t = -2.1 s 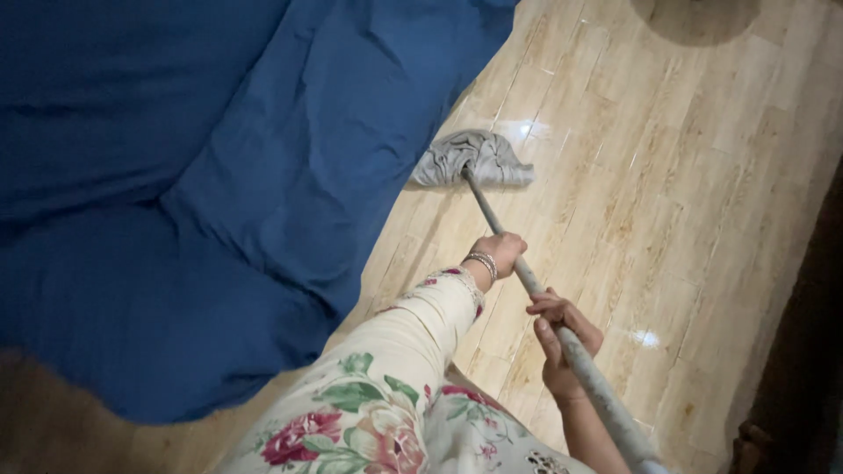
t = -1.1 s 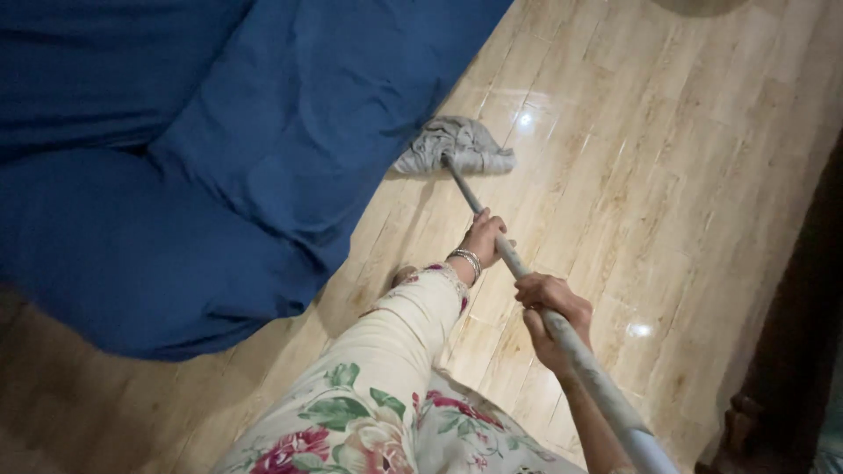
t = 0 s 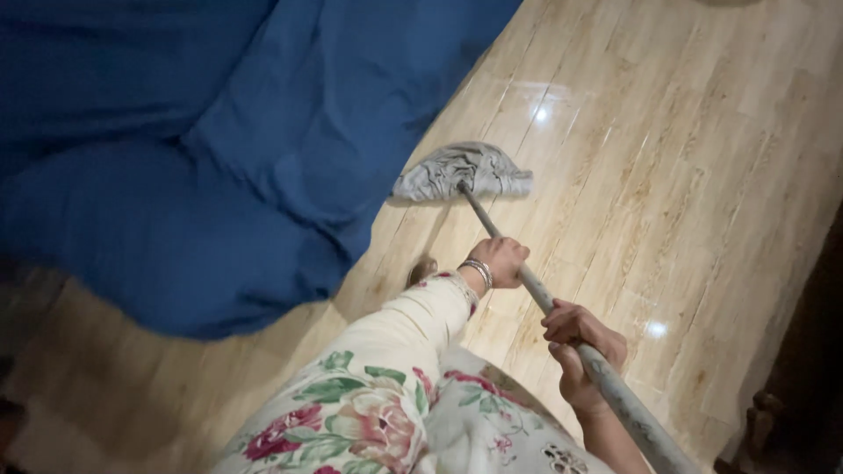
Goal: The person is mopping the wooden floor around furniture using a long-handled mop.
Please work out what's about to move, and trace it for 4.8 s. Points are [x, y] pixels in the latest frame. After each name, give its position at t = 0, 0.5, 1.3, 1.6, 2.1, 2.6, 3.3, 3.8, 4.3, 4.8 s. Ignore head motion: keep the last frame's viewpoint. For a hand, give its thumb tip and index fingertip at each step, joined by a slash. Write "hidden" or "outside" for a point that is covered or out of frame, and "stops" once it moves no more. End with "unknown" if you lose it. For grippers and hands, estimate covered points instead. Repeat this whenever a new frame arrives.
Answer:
long-handled mop with grey cloth head: [487, 222] [440, 323] [397, 366] [383, 406] outside outside outside outside outside outside
left hand: [518, 278]/[517, 263] [485, 356]/[481, 338] [451, 380]/[451, 364] [440, 412]/[436, 394] [450, 473]/[447, 458] outside outside outside outside outside
right hand: [556, 340]/[563, 341] outside outside outside outside outside outside outside outside outside

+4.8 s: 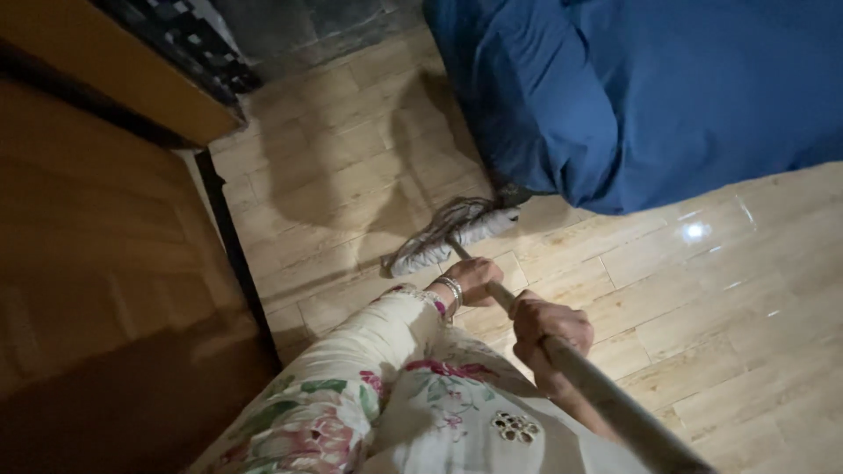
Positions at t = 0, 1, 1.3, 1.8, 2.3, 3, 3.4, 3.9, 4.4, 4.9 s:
long-handled mop with grey cloth head: [464, 254] [452, 303] [466, 315] [469, 313] [429, 276] [367, 171] [361, 60] [385, 81] stops
left hand: [495, 295]/[488, 291] [501, 322]/[496, 320] [510, 328]/[511, 322] [504, 325]/[504, 325] [483, 292]/[481, 286] [446, 188]/[446, 190] [424, 105]/[431, 102] [436, 130]/[437, 135] [434, 134]/[437, 124] [448, 141]/[449, 135]
right hand: [512, 333]/[537, 351] [550, 443]/[564, 439] [585, 473]/outside [589, 459]/[596, 464] [510, 362]/[531, 369] [422, 178]/[437, 196] [436, 90]/[457, 108] [417, 128]/[420, 120] [471, 110]/[445, 124] [473, 157]/[462, 145]

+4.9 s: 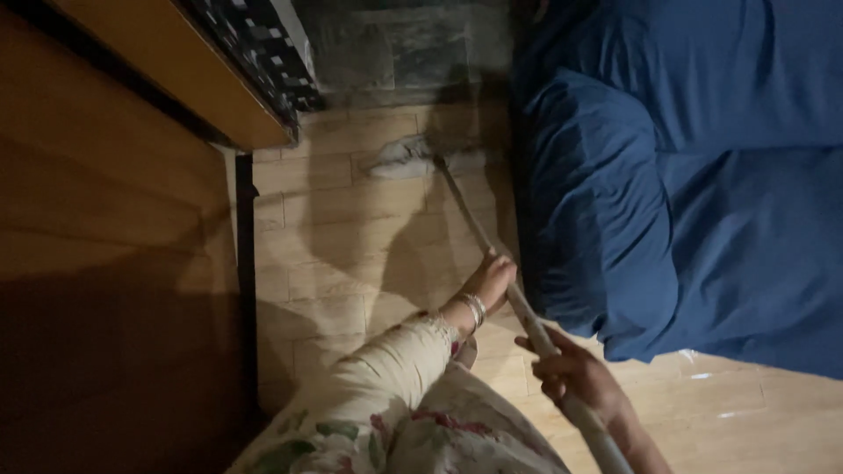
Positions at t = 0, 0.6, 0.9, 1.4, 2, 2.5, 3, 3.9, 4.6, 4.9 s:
long-handled mop with grey cloth head: [468, 216] [473, 171] [475, 176] [476, 227] [448, 205] [418, 197] [397, 214] [392, 248] [412, 374] [392, 335]
left hand: [507, 284]/[511, 280] [487, 225]/[496, 203] [489, 224]/[495, 207] [511, 304]/[521, 295] [485, 253]/[489, 255] [449, 233]/[448, 235] [438, 257]/[438, 258] [441, 284]/[448, 290] [489, 419]/[487, 428] [457, 371]/[460, 379]
right hand: [543, 361]/[530, 328] [516, 286]/[509, 264] [517, 284]/[513, 251] [558, 395]/[546, 347] [524, 307]/[508, 284] [453, 300]/[454, 262] [459, 312]/[447, 280] [426, 315]/[420, 340] [478, 473]/outside [441, 432]/[442, 427]

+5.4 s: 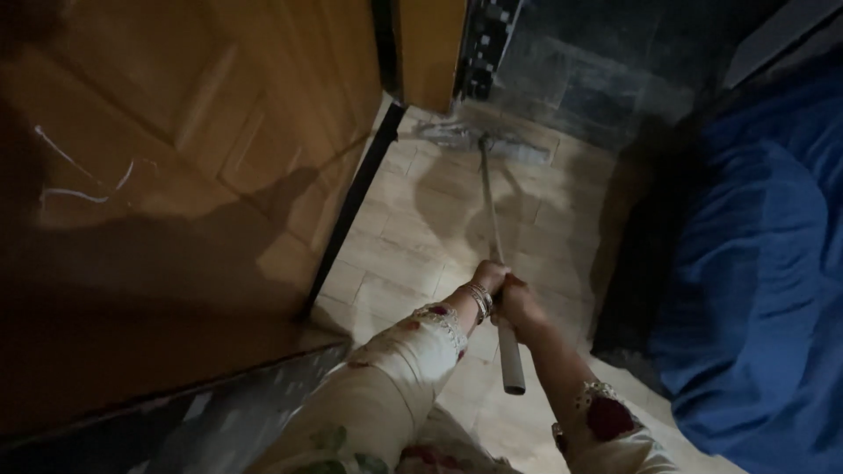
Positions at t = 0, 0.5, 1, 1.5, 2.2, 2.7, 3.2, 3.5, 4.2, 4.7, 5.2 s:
long-handled mop with grey cloth head: [493, 219] [484, 303] [466, 339] [453, 236] [460, 380] outside [424, 407] [418, 407] outside outside outside
left hand: [512, 264]/[513, 271] [519, 357]/[522, 369] [500, 388]/[503, 401] [467, 265]/[481, 274] [514, 463]/[518, 453] outside [469, 466]/[474, 461] [459, 464]/[465, 468] outside outside outside
right hand: [502, 281]/[491, 288] [513, 405]/[501, 397] [481, 451]/[478, 434] [455, 310]/[453, 321] outside outside outside outside outside outside outside

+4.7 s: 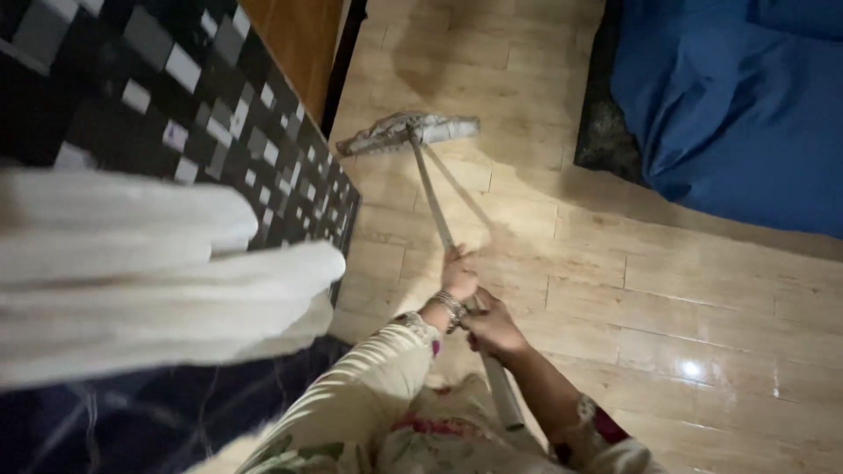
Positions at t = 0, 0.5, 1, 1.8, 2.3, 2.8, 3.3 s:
long-handled mop with grey cloth head: [436, 208] [439, 193] [492, 266] [507, 329] [507, 305] [508, 357] [477, 345]
left hand: [472, 266]/[476, 250] [479, 253]/[481, 234] [547, 355]/[550, 357] [555, 417]/[555, 427] [513, 384]/[540, 361] [545, 463]/[550, 458] [500, 402]/[494, 394]
right hand: [460, 318]/[462, 287] [470, 304]/[471, 274] [550, 421]/[551, 382] outside/[557, 452] [535, 431]/[541, 387] outside [489, 463]/[494, 421]

